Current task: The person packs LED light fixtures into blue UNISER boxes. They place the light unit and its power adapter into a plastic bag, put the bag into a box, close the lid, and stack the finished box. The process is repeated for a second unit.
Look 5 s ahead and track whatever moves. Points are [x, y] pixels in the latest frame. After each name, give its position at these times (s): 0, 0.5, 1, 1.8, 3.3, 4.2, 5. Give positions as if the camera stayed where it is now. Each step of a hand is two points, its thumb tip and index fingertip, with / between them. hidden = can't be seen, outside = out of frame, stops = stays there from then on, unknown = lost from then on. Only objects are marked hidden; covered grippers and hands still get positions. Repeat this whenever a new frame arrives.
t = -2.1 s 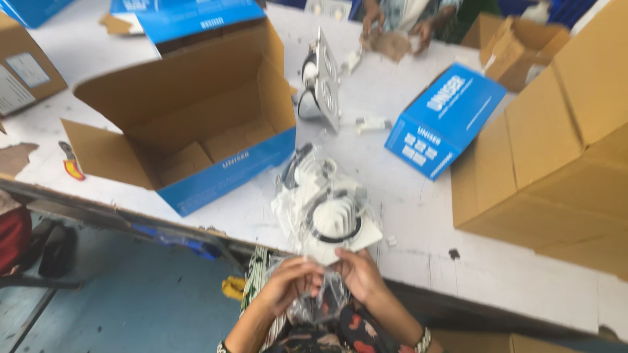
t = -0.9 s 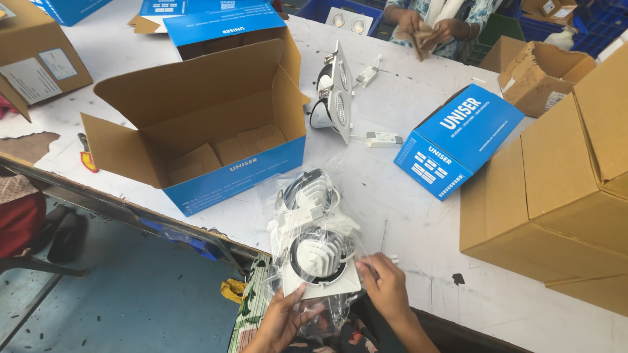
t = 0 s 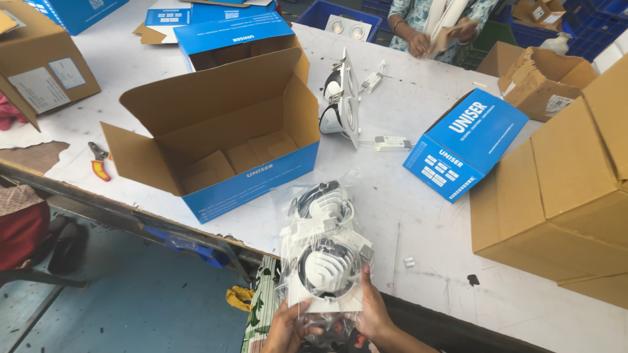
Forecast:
white twin LED light fixture: [326, 249] [325, 247] [340, 246] [382, 264] [350, 195] [317, 215] [332, 207]
clear plastic bag: [324, 245] [322, 242] [337, 241] [369, 257] [348, 191] [319, 211] [332, 203]
blue UNISER box: [226, 142] [226, 142] [226, 142] [224, 147] [346, 181] [356, 191] [347, 187]
left hand: [307, 299]/[311, 287] [334, 302]/[333, 292] [292, 295]/[296, 276] [265, 177]/[262, 170] [331, 262]/[343, 249] [379, 255]/[390, 225] [403, 251]/[394, 241]
right hand: [367, 267]/[340, 270] [359, 285]/[340, 286] [379, 274]/[361, 267] [452, 302]/[442, 288] [413, 164]/[406, 168] [402, 206]/[398, 198] [415, 159]/[434, 132]

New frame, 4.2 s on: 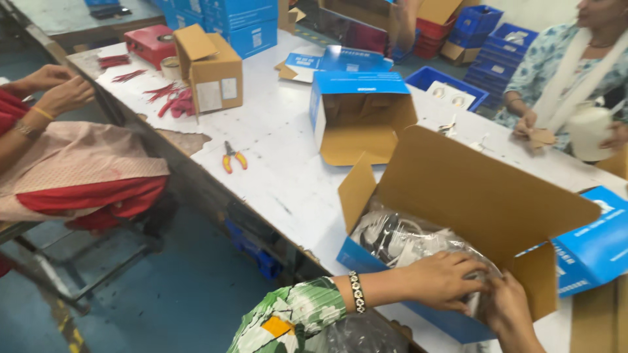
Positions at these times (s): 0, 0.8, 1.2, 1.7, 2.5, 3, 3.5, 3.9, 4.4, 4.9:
white twin LED light fixture: [417, 250] [440, 247] [469, 251] [469, 251] [469, 251] [469, 251] [469, 251] hidden hidden hidden
clear plastic bag: [420, 247] [441, 243] [471, 247] [471, 247] [471, 247] [471, 247] [471, 247] hidden hidden hidden
blue UNISER box: [451, 240] [449, 233] [457, 238] [453, 238] [433, 242] [426, 251] [432, 250] [432, 262] [435, 263] [426, 253]
left hand: [467, 312]/[487, 286] [492, 319]/[481, 305] [497, 286]/[491, 276] [474, 295]/[481, 284] [391, 212]/[384, 188] [371, 196]/[373, 182] [381, 208]/[383, 191] [375, 208]/[382, 209] [395, 311]/[417, 262] [386, 305]/[417, 258]
right hand: [493, 272]/[488, 263] [531, 228]/[560, 207] [499, 227]/[575, 224] [490, 239]/[565, 227] [485, 237]/[543, 229] [514, 245]/[517, 232] [495, 268]/[498, 242] [520, 276]/[501, 268] [469, 346]/[463, 264] [449, 340]/[452, 274]

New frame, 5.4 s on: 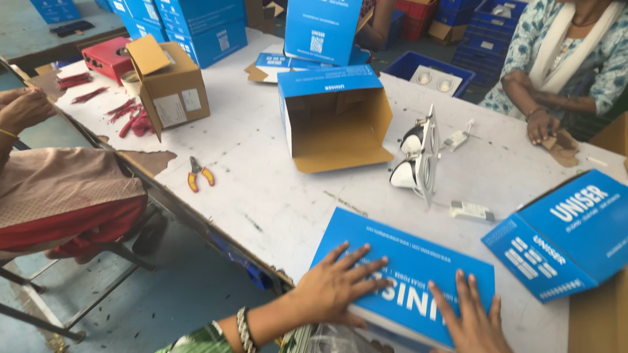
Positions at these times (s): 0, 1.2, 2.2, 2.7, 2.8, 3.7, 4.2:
blue UNISER box: [402, 279] [411, 281] [404, 271] [405, 288] [406, 289] [412, 287] [414, 298]
blue UNISER box: [564, 233] [564, 233] [564, 233] [564, 233] [564, 233] [584, 237] [582, 304]
left hand: [365, 334]/[392, 282] [356, 308]/[382, 276] [342, 300]/[379, 287] [363, 323]/[373, 280] [367, 317]/[370, 278] [372, 310]/[374, 276] [361, 300]/[365, 265]
right hand: [431, 344]/[429, 282] [454, 347]/[452, 311] [432, 340]/[433, 309] outside/[438, 324] outside/[448, 331] [508, 239]/[515, 227] [510, 321]/[513, 311]

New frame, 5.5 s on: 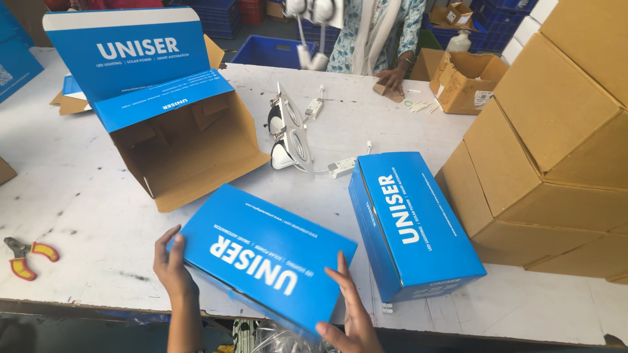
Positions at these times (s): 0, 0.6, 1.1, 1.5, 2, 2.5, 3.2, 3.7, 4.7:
blue UNISER box: [265, 260] [257, 276] [374, 241] [450, 201] [452, 191] [449, 193] stops
blue UNISER box: [412, 226] [412, 226] [412, 226] [412, 226] [412, 226] [412, 226] [435, 278] [378, 242] [372, 245]
left hand: [181, 235]/[177, 226] [158, 248]/[184, 237] [241, 157]/[256, 154] [366, 123]/[375, 130] [369, 115]/[375, 131] [358, 133]/[354, 120] [376, 175]/[366, 163] [277, 191]/[267, 179] [286, 344]/[280, 338]
right hand: [319, 314]/[327, 267] [331, 299]/[346, 270] [447, 322]/[498, 288] [509, 265]/[511, 247] [499, 263]/[505, 239] [507, 281]/[531, 260] [455, 289]/[477, 282] [464, 286]/[482, 282] [444, 300]/[452, 293]

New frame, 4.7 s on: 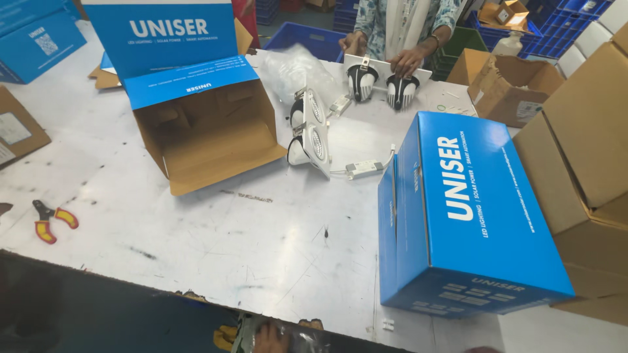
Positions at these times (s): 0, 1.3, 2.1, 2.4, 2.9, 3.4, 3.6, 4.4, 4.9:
clear plastic bag: hidden [301, 312] [284, 287] [262, 293] [271, 290] [319, 302] [315, 302] [306, 291] [276, 268]
left hand: [289, 330]/[283, 323] [271, 298]/[279, 277] [189, 305]/[180, 281] [312, 321]/[311, 309] [290, 303]/[290, 298] outside outside outside [294, 317]/[294, 325]
right hand: [459, 315]/[468, 308] [327, 332]/[327, 295] [381, 288]/[374, 283] [359, 294]/[347, 290] outside [267, 301]/[285, 228] [248, 283]/[278, 219] [245, 260]/[258, 229] [251, 243]/[240, 243]

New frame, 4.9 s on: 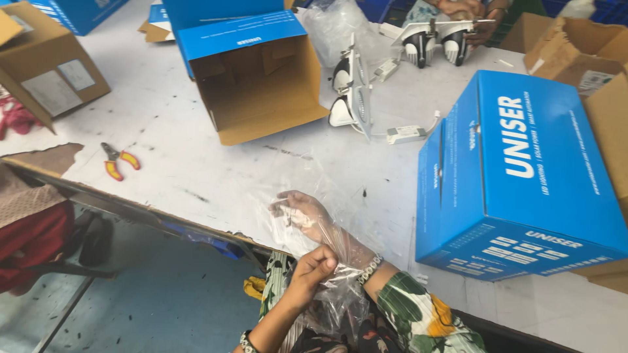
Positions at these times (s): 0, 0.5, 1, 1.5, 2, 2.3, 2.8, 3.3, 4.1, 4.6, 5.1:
clear plastic bag: [314, 221] [296, 215] [302, 207] [286, 183] stops
white twin LED light fixture: [351, 90] [351, 90] [351, 90] [351, 90] [351, 90] [351, 90] [341, 99] [364, 165] [366, 186] [363, 180] [362, 186]
left hand: [332, 261]/[331, 269] [302, 257]/[301, 266] [350, 301]/[340, 264] [287, 225]/[288, 208] [288, 219]/[282, 218] [287, 218]/[281, 219] [287, 221]/[279, 222] [291, 220]/[285, 221] [289, 221]/[284, 221] stops
right hand: [291, 198]/[279, 199] [280, 193]/[263, 194] [263, 200]/[245, 205] [355, 227]/[344, 224] [378, 134]/[356, 137] [370, 124]/[359, 135] [362, 127]/[357, 134] [403, 202]/[400, 211] [367, 225]/[380, 211] [366, 206]/[371, 201] [371, 211]/[377, 204]

